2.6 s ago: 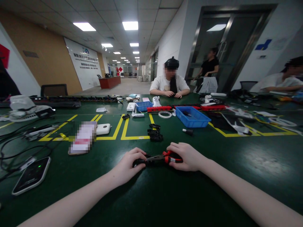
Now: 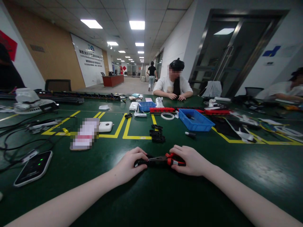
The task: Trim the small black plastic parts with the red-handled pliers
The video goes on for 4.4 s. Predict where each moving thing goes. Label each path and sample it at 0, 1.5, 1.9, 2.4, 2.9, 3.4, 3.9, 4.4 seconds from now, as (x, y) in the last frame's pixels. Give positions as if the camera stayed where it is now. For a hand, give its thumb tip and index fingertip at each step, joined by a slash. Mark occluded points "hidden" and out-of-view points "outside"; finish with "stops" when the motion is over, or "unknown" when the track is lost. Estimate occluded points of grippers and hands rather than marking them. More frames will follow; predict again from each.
right hand: (172, 166)/(170, 156) (169, 168)/(168, 158) (170, 167)/(168, 153) (171, 165)/(168, 151) (171, 164)/(167, 150) (171, 166)/(169, 154) stops

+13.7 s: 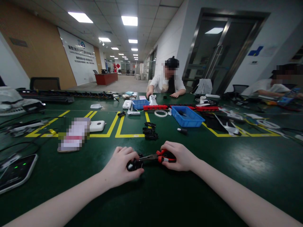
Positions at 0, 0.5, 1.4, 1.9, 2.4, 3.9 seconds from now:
small black plastic part: (134, 164) (136, 164) (135, 163) (135, 163) (135, 163) (133, 158)
left hand: (142, 170)/(139, 164) (143, 172)/(141, 160) (142, 173)/(143, 149) (143, 172)/(143, 150) (143, 173)/(144, 151) (141, 166)/(139, 151)
right hand: (164, 162)/(161, 152) (163, 162)/(161, 152) (162, 162)/(161, 151) (162, 161)/(160, 150) (162, 161)/(161, 151) (163, 158)/(161, 145)

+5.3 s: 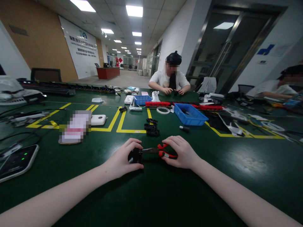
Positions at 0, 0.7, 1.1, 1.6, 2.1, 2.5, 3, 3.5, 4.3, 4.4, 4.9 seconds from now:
small black plastic part: (135, 156) (136, 158) (136, 158) (136, 159) (136, 160) stops
left hand: (143, 166)/(144, 150) (143, 168)/(145, 153) (143, 167)/(146, 152) (143, 167)/(145, 154) (144, 169)/(145, 155) (144, 169)/(145, 156) (144, 172)/(146, 156) (144, 170)/(147, 151) (145, 172)/(147, 155) stops

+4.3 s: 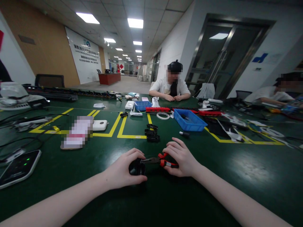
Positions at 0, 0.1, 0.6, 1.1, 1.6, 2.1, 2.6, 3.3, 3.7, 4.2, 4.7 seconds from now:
left hand: (146, 178)/(148, 161) (146, 179)/(148, 162) (146, 179)/(148, 162) (145, 179)/(148, 162) (145, 182)/(148, 163) (144, 180)/(148, 155) (146, 181)/(148, 162) (146, 181)/(147, 164) (145, 181)/(147, 163) (145, 177)/(147, 161) (145, 174)/(146, 158)
right hand: (165, 166)/(163, 154) (165, 165)/(163, 154) (165, 165)/(162, 152) (165, 166)/(162, 153) (165, 166)/(162, 154) (165, 165)/(162, 154) (165, 166)/(162, 154) (165, 166)/(162, 154) (165, 166)/(161, 154) (163, 164)/(159, 151) (166, 159)/(158, 147)

